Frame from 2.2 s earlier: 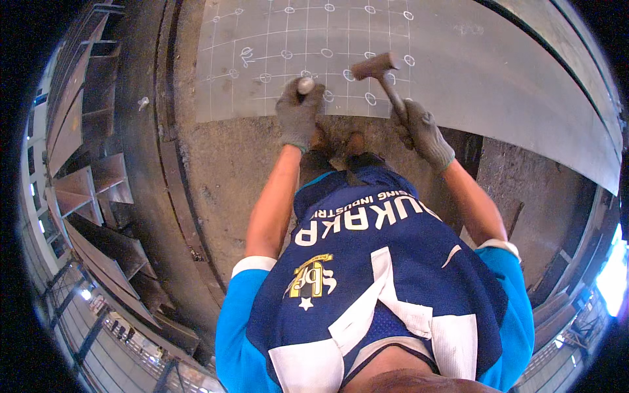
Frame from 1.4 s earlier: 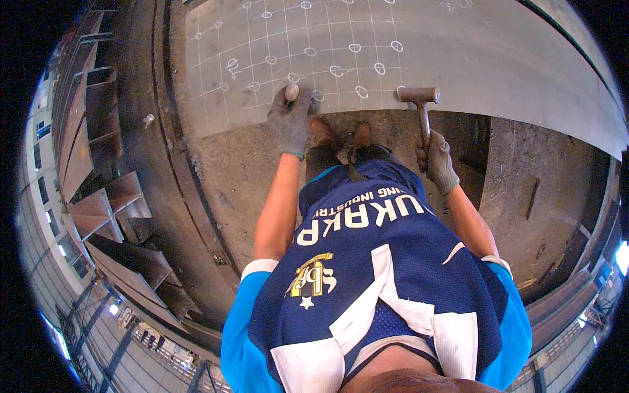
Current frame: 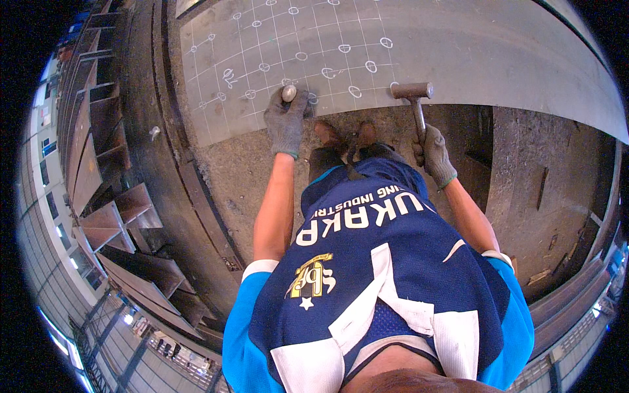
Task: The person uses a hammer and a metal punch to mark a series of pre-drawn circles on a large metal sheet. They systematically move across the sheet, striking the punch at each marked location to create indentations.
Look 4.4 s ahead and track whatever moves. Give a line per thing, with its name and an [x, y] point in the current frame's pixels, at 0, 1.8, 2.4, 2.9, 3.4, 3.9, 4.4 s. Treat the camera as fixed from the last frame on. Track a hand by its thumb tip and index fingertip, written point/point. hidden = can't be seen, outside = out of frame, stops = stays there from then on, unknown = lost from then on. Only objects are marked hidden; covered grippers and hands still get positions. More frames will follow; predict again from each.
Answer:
metal hammer: [417, 109] [423, 110] [416, 109] [417, 108] [416, 106] [362, 62] [360, 70]
metal punch: [289, 94] [286, 80] [304, 64] [304, 64] [308, 63] [316, 63] [325, 65]
left hand: [303, 92]/[297, 89] [300, 78]/[292, 74] [318, 62]/[314, 60] [317, 63]/[311, 60] [323, 63]/[317, 63] [333, 65]/[319, 61] [337, 68]/[325, 60]
right hand: [423, 125]/[418, 138] [430, 125]/[423, 137] [424, 123]/[418, 137] [424, 124]/[419, 136] [424, 122]/[421, 133] [387, 78]/[383, 82] [384, 86]/[393, 83]

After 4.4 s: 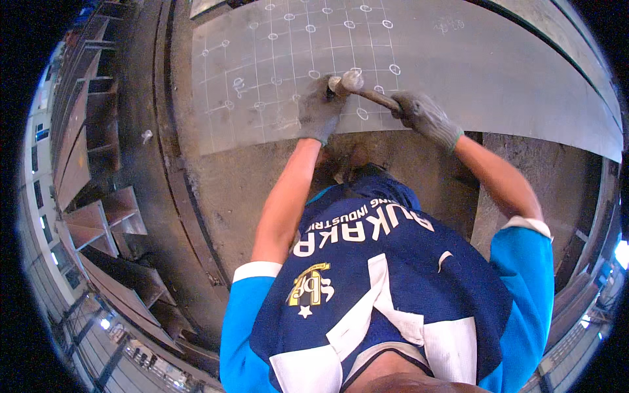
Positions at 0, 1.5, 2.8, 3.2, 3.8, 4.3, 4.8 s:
metal hammer: [368, 93] [415, 130] [400, 79] [433, 134] [428, 137] [429, 136] [427, 115]
metal punch: [334, 85] [337, 56] [351, 59] [324, 50] [381, 51] [382, 51] [387, 52]
left hand: [345, 90]/[333, 81] [351, 61]/[344, 58] [357, 64]/[349, 60] [342, 50]/[336, 49] [395, 60]/[387, 57] stops
right hand: [389, 110]/[397, 108] [421, 147]/[412, 160] [412, 97]/[414, 105] [435, 150]/[425, 162] [430, 153]/[420, 164] [433, 153]/[420, 164] [432, 135]/[428, 137]

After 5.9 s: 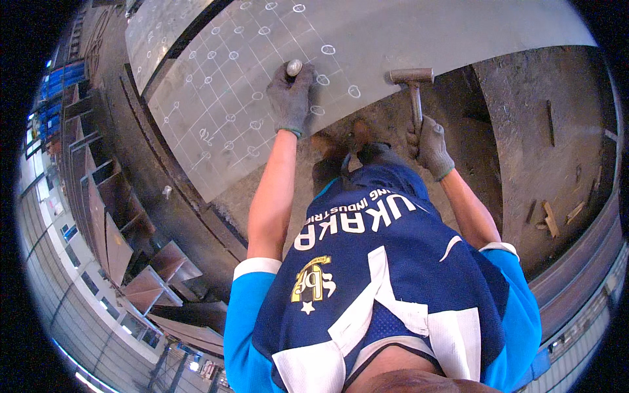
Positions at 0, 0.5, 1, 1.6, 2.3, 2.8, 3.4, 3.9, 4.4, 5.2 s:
metal hammer: [415, 95] [410, 94] [410, 93] [397, 89] [347, 39] [393, 76] [406, 95] [403, 95] [403, 95] [380, 95]
metal punch: [294, 69] [300, 70] [298, 70] [300, 69] [310, 71] [309, 73] [295, 106] [292, 106] [293, 104] [298, 99]
left hand: [308, 68]/[302, 66] [314, 73]/[308, 69] [314, 72]/[308, 69] [315, 71]/[310, 70] [326, 74]/[315, 69] [323, 76]/[312, 69] [308, 105]/[300, 101] [307, 104]/[303, 103] [306, 103]/[302, 102] [313, 101]/[302, 98]
right hand: [420, 116]/[412, 126] [415, 113]/[407, 123] [417, 112]/[407, 121] [410, 106]/[401, 118] [372, 57]/[364, 68] [403, 95]/[403, 107] [408, 114]/[400, 122] [408, 114]/[397, 121] [410, 113]/[397, 120] [394, 110]/[389, 114]

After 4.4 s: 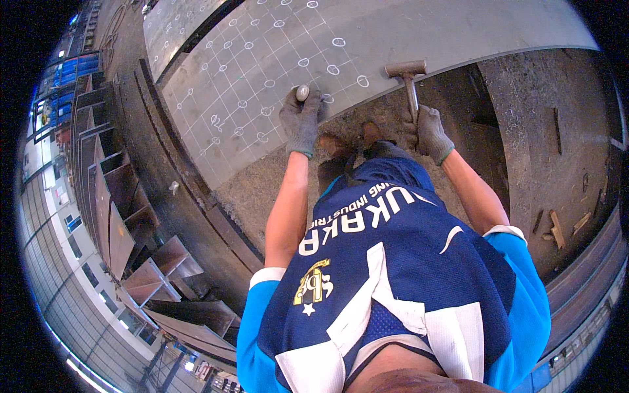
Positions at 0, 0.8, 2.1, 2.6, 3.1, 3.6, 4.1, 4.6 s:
metal hammer: [410, 88] [387, 87] [440, 179] [449, 176] [445, 174] [446, 170] [409, 133] [431, 60]
metal punch: [303, 93] [308, 89] [292, 97] [343, 62] [344, 60] [346, 59] [352, 62] [366, 65]
left hand: [316, 92]/[312, 92] [322, 90]/[312, 88] [306, 96]/[304, 92] [358, 67]/[354, 65] [359, 66]/[354, 63] [360, 65]/[355, 62] [366, 69]/[357, 64] [374, 75]/[365, 65]
right hand: [417, 107]/[404, 113] [401, 100]/[397, 106] [437, 190]/[429, 196] [442, 192]/[432, 196] [439, 191]/[430, 195] [441, 186]/[430, 189] [421, 151]/[411, 151] [425, 86]/[415, 88]

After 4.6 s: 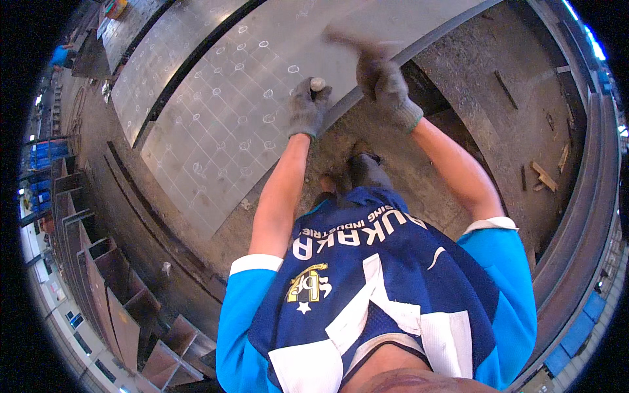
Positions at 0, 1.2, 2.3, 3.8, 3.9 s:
metal hammer: [366, 51] [366, 76] [366, 76] [334, 60] [335, 60]
metal punch: [316, 85] [235, 58] [242, 52] [220, 68] [219, 69]
left hand: [326, 91]/[316, 86] [245, 52]/[243, 56] [250, 47]/[249, 51] [231, 59]/[228, 65] [230, 60]/[228, 65]
right hand: [368, 72]/[362, 79] [378, 82]/[380, 92] [374, 84]/[377, 96] [345, 62]/[351, 72] [345, 63]/[352, 72]

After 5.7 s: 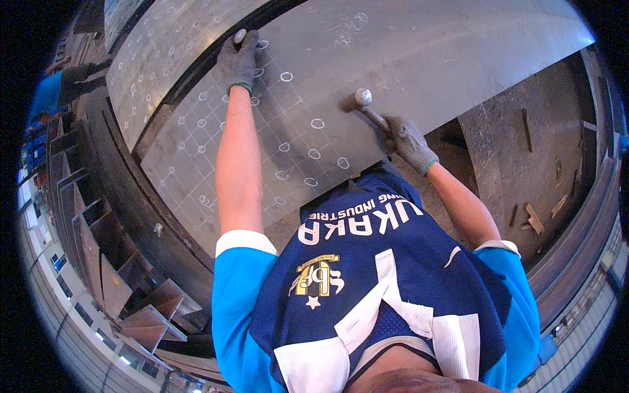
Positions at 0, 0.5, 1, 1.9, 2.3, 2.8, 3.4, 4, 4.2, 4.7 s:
metal hammer: [371, 113] [371, 114] [347, 92] [359, 85] [355, 90] [356, 90] [357, 91] [295, 63] [271, 54] [342, 76]
metal punch: [240, 37] [242, 36] [245, 36] [232, 52] [233, 67] [234, 68] [235, 68] [243, 64] [243, 69] [231, 93]
left hand: [255, 34]/[245, 37] [259, 32]/[249, 37] [260, 35]/[246, 36] [247, 47]/[241, 51] [248, 64]/[241, 64] [248, 64]/[241, 65] [250, 64]/[244, 65] [260, 62]/[247, 63] [266, 57]/[255, 59] [243, 88]/[238, 90]
right hand: [387, 137]/[382, 121] [389, 132]/[384, 122] [362, 100]/[363, 107] [374, 97]/[372, 95] [376, 100]/[371, 96] [380, 102]/[374, 95] [381, 103]/[375, 95] [235, 6]/[240, 20] [304, 58]/[305, 56] [365, 87]/[362, 85]

